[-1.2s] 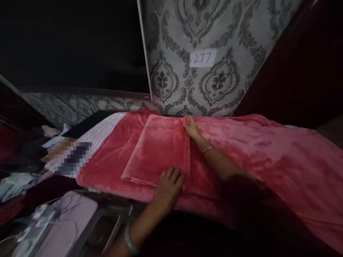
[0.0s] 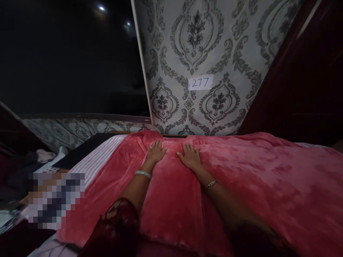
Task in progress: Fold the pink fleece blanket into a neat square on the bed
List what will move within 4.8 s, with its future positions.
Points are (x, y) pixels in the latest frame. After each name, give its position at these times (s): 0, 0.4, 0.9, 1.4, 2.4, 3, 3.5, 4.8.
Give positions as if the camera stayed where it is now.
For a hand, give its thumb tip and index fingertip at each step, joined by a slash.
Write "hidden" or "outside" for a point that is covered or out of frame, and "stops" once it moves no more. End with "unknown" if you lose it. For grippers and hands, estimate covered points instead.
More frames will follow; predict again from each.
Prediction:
left hand: (166, 148)/(162, 141) (166, 147)/(161, 141) (176, 149)/(175, 142) (171, 154)/(170, 146) (165, 148)/(163, 142) (178, 188)/(178, 172) (146, 198)/(147, 181) (141, 217)/(144, 199)
right hand: (178, 152)/(184, 145) (178, 151)/(184, 144) (183, 155)/(183, 145) (183, 161)/(184, 152) (184, 154)/(185, 146) (180, 179)/(181, 164) (181, 184)/(183, 168) (205, 223)/(195, 197)

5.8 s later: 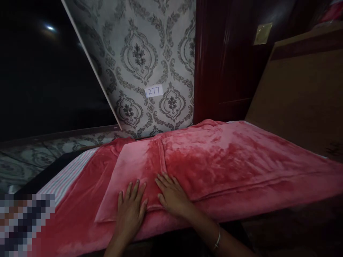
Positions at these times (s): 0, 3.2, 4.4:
pink fleece blanket: (185, 168) (142, 173) (146, 177)
left hand: (145, 198)/(146, 183) (67, 222)/(38, 220) (107, 188)/(112, 175)
right hand: (158, 194)/(154, 179) (125, 151)/(125, 146) (127, 153)/(123, 148)

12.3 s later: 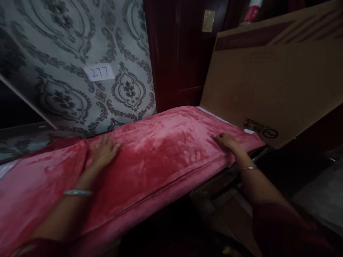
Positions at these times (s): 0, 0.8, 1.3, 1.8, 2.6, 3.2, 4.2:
left hand: (118, 144)/(112, 138) (135, 150)/(133, 141) (135, 150)/(133, 141) (152, 165)/(155, 153) (139, 151)/(135, 142) (118, 145)/(112, 140) (144, 147)/(142, 136)
right hand: (212, 136)/(216, 140) (212, 133)/(211, 136) (214, 136)/(216, 140) (213, 138)/(215, 136) (182, 134)/(183, 129) (175, 124)/(176, 120) (176, 123)/(177, 120)

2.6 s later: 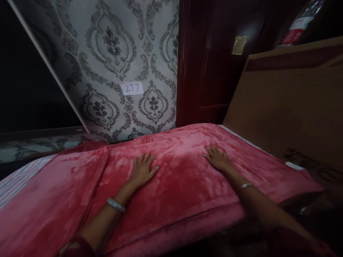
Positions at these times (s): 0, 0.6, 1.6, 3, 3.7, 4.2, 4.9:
left hand: (157, 165)/(154, 154) (137, 154)/(132, 148) (162, 161)/(161, 149) (158, 158)/(158, 152) (152, 161)/(148, 154) (133, 165)/(128, 158) (132, 164)/(127, 158)
right hand: (204, 153)/(205, 147) (196, 140)/(197, 136) (197, 140)/(198, 136) (172, 149)/(171, 142) (166, 162)/(165, 154) (163, 160)/(163, 152) (147, 166)/(148, 157)

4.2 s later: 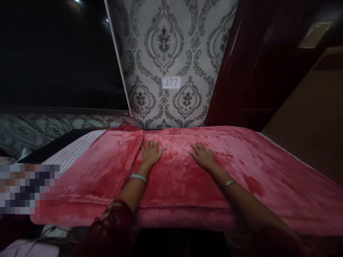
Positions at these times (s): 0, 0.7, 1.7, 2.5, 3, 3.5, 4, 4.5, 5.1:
pink fleece blanket: (158, 166) (158, 166) (158, 166) (158, 166) (158, 166) (164, 158) (159, 160) (150, 160) (153, 163)
left hand: (162, 148)/(158, 142) (162, 148)/(157, 142) (172, 143)/(167, 137) (174, 143)/(169, 137) (202, 165)/(204, 154) (222, 172)/(229, 160) (227, 159)/(226, 157) (180, 137)/(184, 141) (189, 135)/(189, 125)
right hand: (189, 151)/(190, 144) (174, 152)/(175, 145) (243, 151)/(244, 144) (291, 186)/(294, 184) (288, 184)/(294, 187) (298, 187)/(299, 183) (294, 173)/(294, 164) (186, 187)/(178, 185) (203, 191)/(192, 176)

